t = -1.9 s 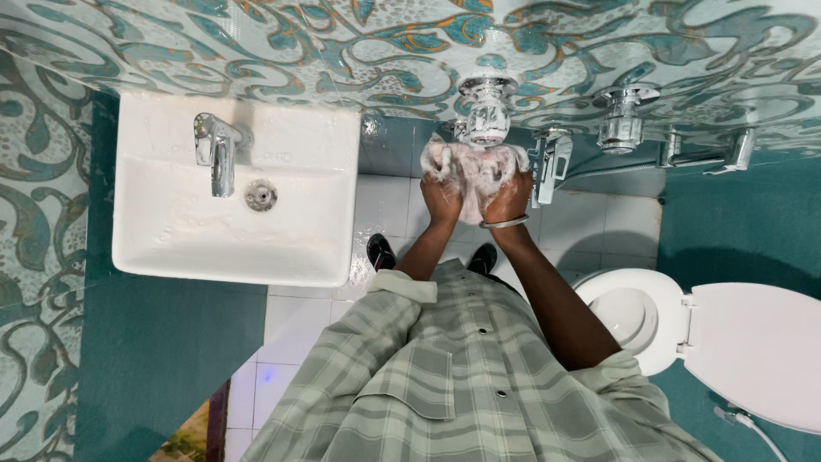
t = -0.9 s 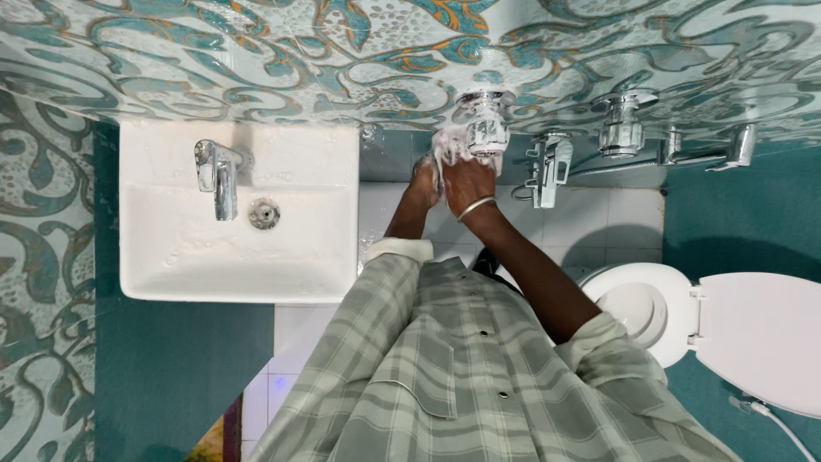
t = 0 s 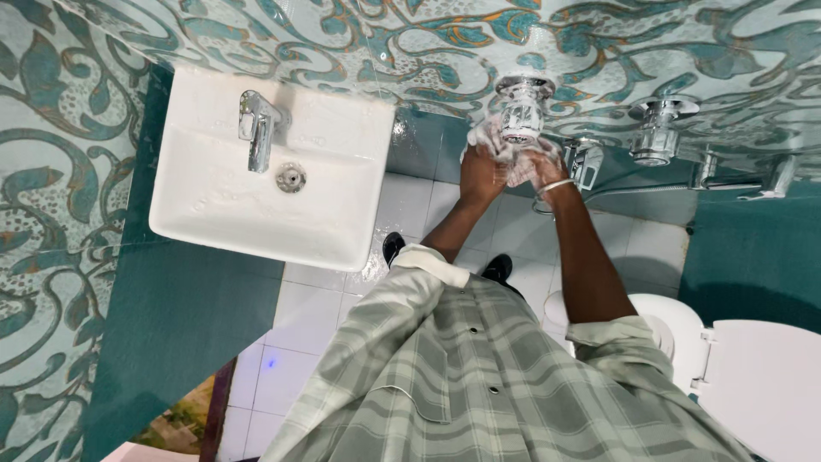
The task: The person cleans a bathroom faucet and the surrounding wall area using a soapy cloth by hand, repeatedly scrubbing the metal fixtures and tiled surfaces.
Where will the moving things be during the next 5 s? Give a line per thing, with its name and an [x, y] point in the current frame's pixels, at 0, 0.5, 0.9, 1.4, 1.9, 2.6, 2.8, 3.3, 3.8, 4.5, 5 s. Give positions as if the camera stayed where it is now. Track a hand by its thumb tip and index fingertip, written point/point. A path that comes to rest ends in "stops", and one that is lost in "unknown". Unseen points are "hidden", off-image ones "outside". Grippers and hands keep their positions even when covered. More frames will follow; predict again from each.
soapy pink checked cloth: [509, 151] [493, 180] [461, 186] [472, 173] [550, 212] [629, 135] [645, 123] [638, 122] [616, 110] [620, 130] [695, 136]
left hand: [502, 158]/[487, 137] [452, 191]/[464, 183] [436, 182]/[438, 171] [462, 184]/[454, 184] [536, 233]/[531, 201] [566, 159]/[564, 160] [646, 155]/[637, 133] [633, 154]/[617, 160] [564, 141]/[575, 126] [641, 178]/[633, 170] [650, 176]/[637, 139]
right hand: [526, 151]/[532, 136] [514, 197]/[548, 194] [473, 211]/[494, 189] [480, 191]/[496, 174] [555, 232]/[578, 207] [654, 151]/[697, 113] [676, 123]/[686, 108] [633, 148]/[628, 134] [560, 147]/[604, 115] [587, 148]/[622, 122] [693, 145]/[713, 121]

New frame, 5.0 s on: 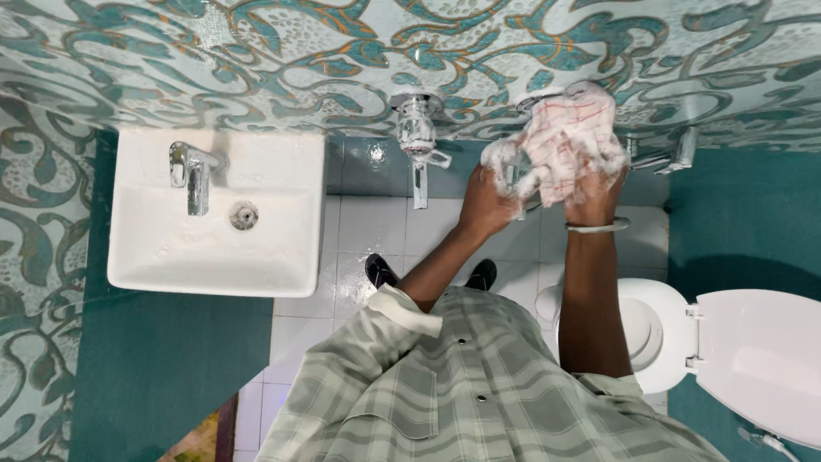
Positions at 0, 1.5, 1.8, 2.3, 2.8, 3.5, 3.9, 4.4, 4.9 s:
soapy pink checked cloth: [564, 141] [522, 181] [509, 177] [493, 166] [507, 160] [493, 181] [491, 183] [489, 154] [504, 198]
left hand: [533, 182]/[517, 149] [515, 183]/[500, 162] [487, 189]/[481, 162] [487, 181]/[485, 173] [510, 187]/[509, 184] [475, 195]/[479, 195] [481, 187]/[483, 178] [469, 179]/[474, 172] [496, 227]/[497, 203]
right hand: [564, 150]/[579, 126] [540, 199]/[543, 179] [538, 184]/[556, 173] [489, 162]/[499, 144] [501, 157]/[507, 146] [490, 193]/[499, 170] [492, 193]/[493, 176] [484, 178]/[512, 168] [482, 207]/[506, 185]

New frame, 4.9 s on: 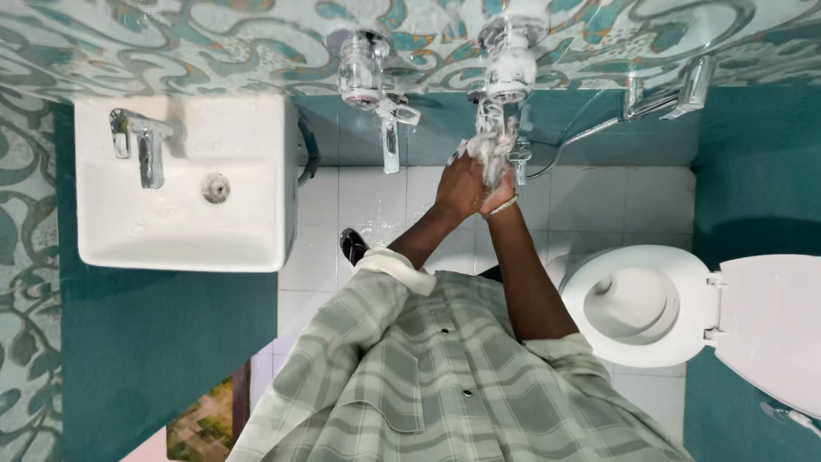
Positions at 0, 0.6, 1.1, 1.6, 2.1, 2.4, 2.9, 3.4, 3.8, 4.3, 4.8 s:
soapy pink checked cloth: [491, 144] [479, 142] [470, 145] [453, 116] [450, 142] [449, 169] [473, 164] [474, 116] [472, 119] [463, 123] [455, 169]
left hand: [483, 176]/[484, 149] [467, 168]/[465, 144] [455, 162]/[449, 135] [449, 131]/[427, 105] [447, 146]/[440, 144] [451, 187]/[443, 158] [456, 199]/[452, 179] [453, 109]/[449, 99] [470, 106]/[461, 103] [444, 102]/[452, 100] [454, 186]/[440, 165]
right hand: [468, 154]/[494, 129] [473, 150]/[498, 130] [479, 150]/[502, 128] [471, 111]/[489, 88] [440, 138]/[446, 121] [435, 181]/[438, 163] [503, 152]/[518, 136] [520, 104]/[533, 88] [499, 103]/[507, 96] [488, 94]/[491, 85] [458, 172]/[457, 164]

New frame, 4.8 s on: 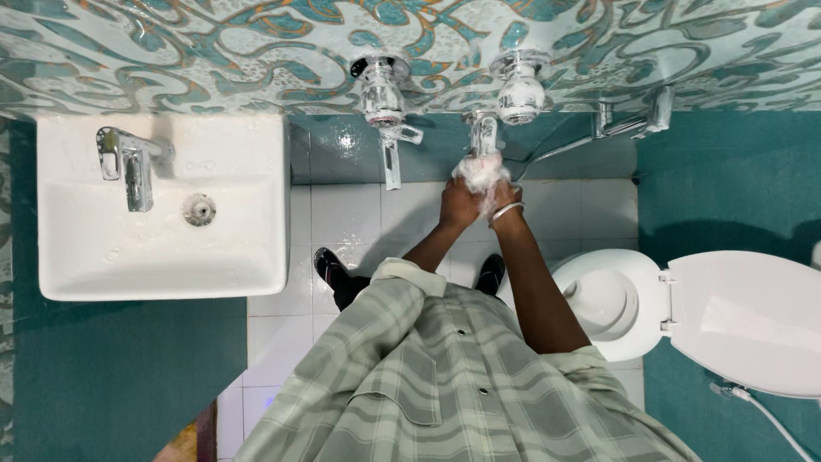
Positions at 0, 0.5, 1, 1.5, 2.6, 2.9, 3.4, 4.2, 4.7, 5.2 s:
soapy pink checked cloth: [482, 175] [471, 226] [574, 163] [609, 101] [533, 160] [560, 137] [502, 172] [476, 207] [356, 281] [399, 302]
left hand: [483, 191]/[467, 171] [457, 207]/[445, 198] [531, 187]/[531, 150] [582, 117]/[567, 91] [524, 179]/[514, 148] [554, 157]/[548, 122] [488, 199]/[476, 182] [445, 235]/[440, 217] [341, 291]/[339, 274] [402, 307]/[401, 294]
right hand: [486, 178]/[483, 169] [495, 222]/[473, 205] [595, 174]/[598, 148] [593, 96]/[627, 71] [533, 162]/[550, 137] [552, 155]/[577, 137] [499, 194]/[513, 180] [469, 209]/[485, 199] [343, 289]/[363, 263] [393, 309]/[400, 294]

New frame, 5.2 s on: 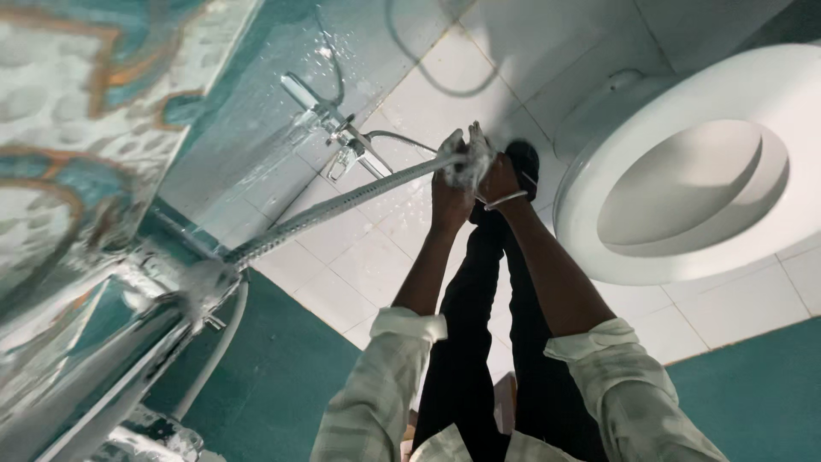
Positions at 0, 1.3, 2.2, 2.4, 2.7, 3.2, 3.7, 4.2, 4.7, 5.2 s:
soapy pink checked cloth: [470, 159] [525, 165] [353, 74] [336, 85] [333, 103] [399, 73] [391, 91] [445, 145] [498, 179] [448, 297]
left hand: [471, 166]/[463, 148] [502, 173]/[512, 174] [367, 136]/[352, 119] [346, 127]/[335, 110] [339, 135]/[330, 122] [393, 126]/[379, 118] [399, 123]/[396, 111] [443, 157]/[436, 151] [448, 207]/[439, 183] [420, 348]/[405, 312]
right hand: [470, 169]/[470, 146] [514, 166]/[521, 159] [359, 91]/[359, 59] [359, 114]/[359, 99] [358, 127]/[355, 97] [405, 82]/[410, 64] [401, 123]/[400, 113] [446, 162]/[444, 143] [532, 183]/[520, 166] [465, 262]/[447, 240]

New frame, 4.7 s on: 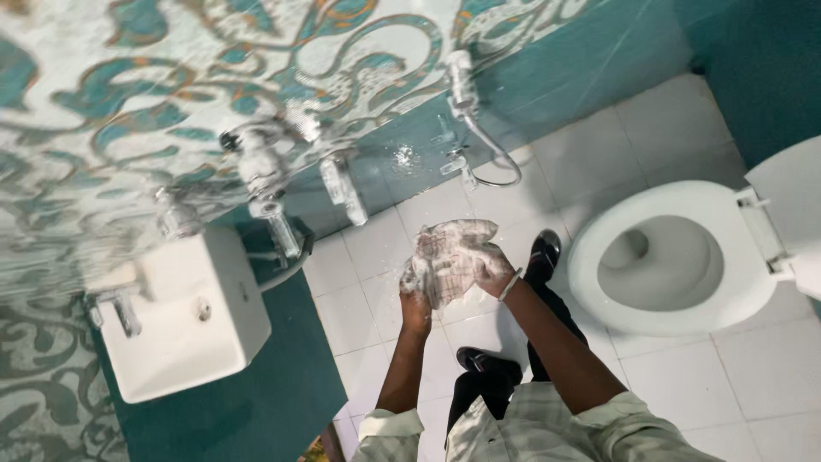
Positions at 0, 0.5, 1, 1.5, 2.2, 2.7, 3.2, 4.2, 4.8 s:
soapy pink checked cloth: [450, 258] [407, 328] [360, 321] [214, 256] [206, 181] [192, 190] [188, 187] [263, 285] [276, 299]
left hand: [418, 273]/[416, 260] [381, 359]/[376, 336] [345, 360]/[329, 342] [214, 305]/[199, 288] [238, 214]/[239, 207] [233, 215]/[230, 209] [221, 205]/[222, 203] [290, 314]/[286, 310] [300, 338]/[296, 336]
right hand: [470, 262]/[460, 247] [421, 303]/[412, 288] [379, 301]/[362, 287] [228, 213]/[216, 211] [251, 216]/[257, 202] [235, 215]/[231, 199] [237, 195]/[224, 183] [301, 291]/[298, 275] [303, 321]/[305, 312]

